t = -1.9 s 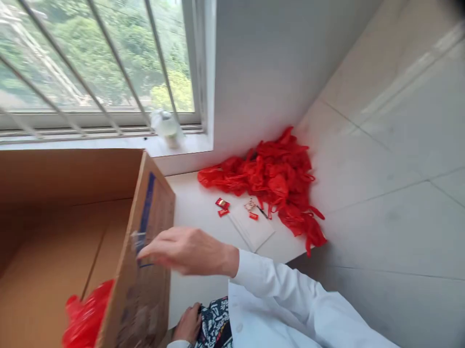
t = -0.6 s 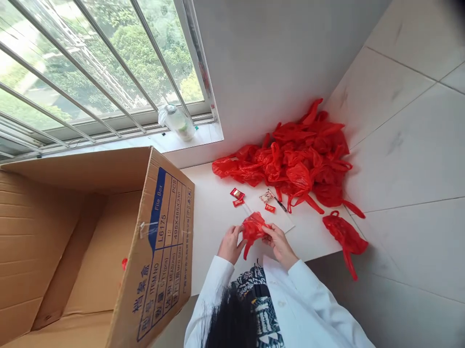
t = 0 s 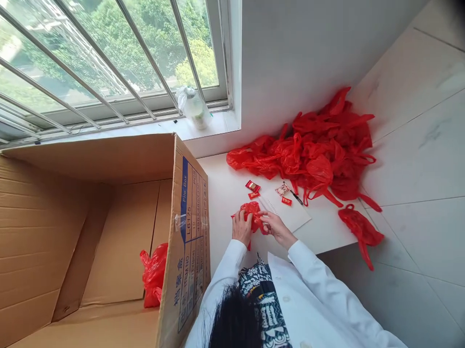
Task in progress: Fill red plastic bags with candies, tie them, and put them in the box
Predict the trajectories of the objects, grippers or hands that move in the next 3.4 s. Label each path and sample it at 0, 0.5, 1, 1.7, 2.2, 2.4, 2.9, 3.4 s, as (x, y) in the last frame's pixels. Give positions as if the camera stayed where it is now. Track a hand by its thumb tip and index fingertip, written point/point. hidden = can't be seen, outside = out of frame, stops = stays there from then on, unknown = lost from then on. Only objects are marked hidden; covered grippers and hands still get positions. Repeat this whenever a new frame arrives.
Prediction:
red plastic bag of candies: (252, 217) (250, 214) (255, 228) (257, 230) (262, 232) (261, 229) (265, 228) (265, 221)
left hand: (248, 228)/(252, 216) (241, 222)/(245, 211) (239, 221)/(241, 218) (242, 224)/(242, 226) (255, 236)/(257, 231) (245, 223)/(243, 223) (248, 219)/(245, 219) (234, 228)/(234, 226)
right hand: (261, 217)/(259, 213) (253, 221)/(248, 216) (266, 220)/(265, 222) (270, 217)/(271, 223) (263, 226)/(259, 226) (274, 216)/(273, 217) (266, 216)/(267, 217) (287, 212)/(286, 207)

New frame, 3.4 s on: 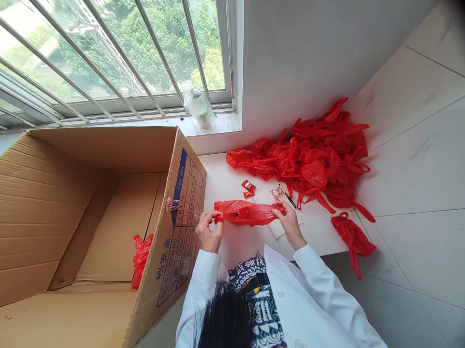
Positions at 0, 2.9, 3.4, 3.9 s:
left hand: (220, 218)/(221, 217) (236, 236)/(233, 211) (234, 237)/(233, 211) (226, 238)/(230, 217)
right hand: (272, 209)/(273, 206) (258, 198)/(256, 200) unknown

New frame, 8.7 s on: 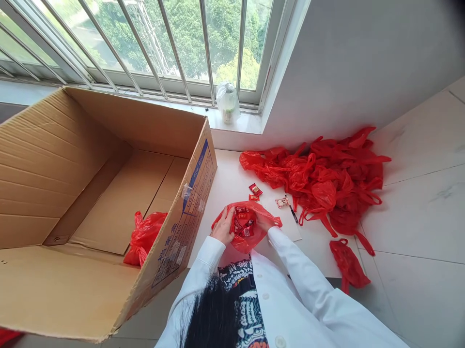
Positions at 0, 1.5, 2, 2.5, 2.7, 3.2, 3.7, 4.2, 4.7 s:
red plastic bag of candies: (244, 225) (241, 224) (245, 227) (244, 229) (246, 229) (247, 233) (251, 238) (256, 236) (256, 238)
left hand: (230, 234)/(233, 207) (224, 235)/(232, 210) (222, 239)/(234, 218) (218, 239)/(232, 222) (229, 241)/(237, 232) (223, 253)/(230, 249) (223, 237)/(223, 228) (261, 238)/(264, 227) (257, 220)/(254, 225)

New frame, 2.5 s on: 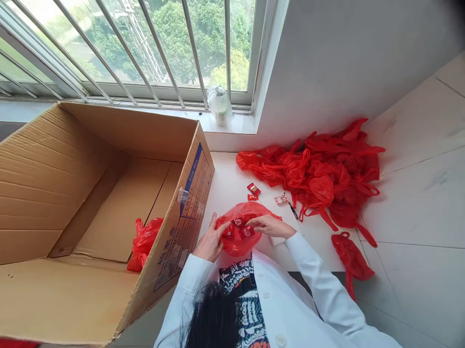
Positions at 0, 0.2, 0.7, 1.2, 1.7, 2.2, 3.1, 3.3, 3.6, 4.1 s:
red plastic bag of candies: (242, 229) (242, 229) (242, 232) (235, 233) (243, 232) (246, 235) (244, 233) (245, 234) (243, 232) (244, 239)
left hand: (217, 241)/(230, 223) (228, 242)/(235, 232) (222, 254)/(230, 250) (219, 239)/(219, 230) (259, 237)/(262, 226) (254, 220)/(252, 225) (238, 230)/(241, 233) (239, 234)/(238, 236) (224, 243)/(225, 247) (247, 245)/(251, 239)
right hand: (256, 227)/(245, 225) (265, 217)/(258, 206) (276, 227)/(272, 230) (278, 227)/(273, 211) (259, 244)/(248, 235) (260, 224)/(258, 227) (249, 225)/(242, 225) (252, 225)/(245, 226) (265, 222)/(262, 224) (262, 233)/(256, 231)

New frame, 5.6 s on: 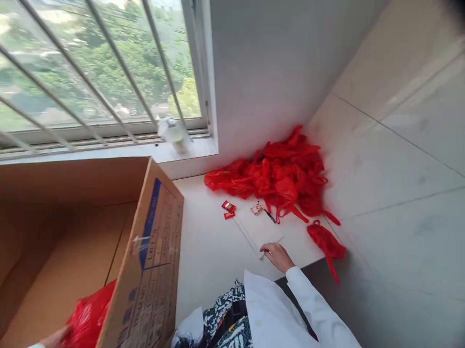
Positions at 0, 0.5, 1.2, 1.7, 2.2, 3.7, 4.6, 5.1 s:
red plastic bag of candies: (326, 242) (331, 235) (293, 236) (225, 239) (221, 239) (224, 239) (228, 239) (226, 242)
right hand: (267, 252)/(260, 254) (329, 247)/(344, 238) (288, 237)/(280, 237) (239, 250)/(239, 247) (231, 241)/(228, 240) (245, 222)/(245, 223) (245, 231)/(244, 231) (232, 231)/(229, 232)

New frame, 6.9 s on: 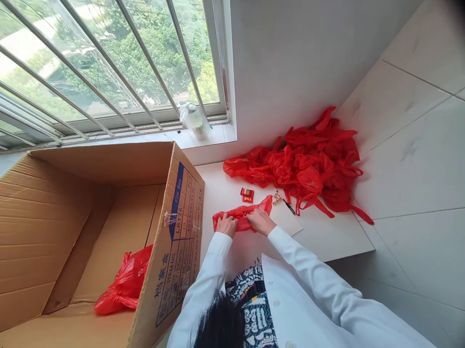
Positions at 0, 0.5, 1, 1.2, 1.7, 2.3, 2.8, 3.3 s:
right hand: (252, 222)/(249, 220) (269, 235)/(263, 224) (251, 218)/(248, 221) (259, 222)/(255, 225) (251, 216)/(246, 211) (253, 212)/(253, 210) (259, 215)/(258, 217) (254, 218)/(252, 219)

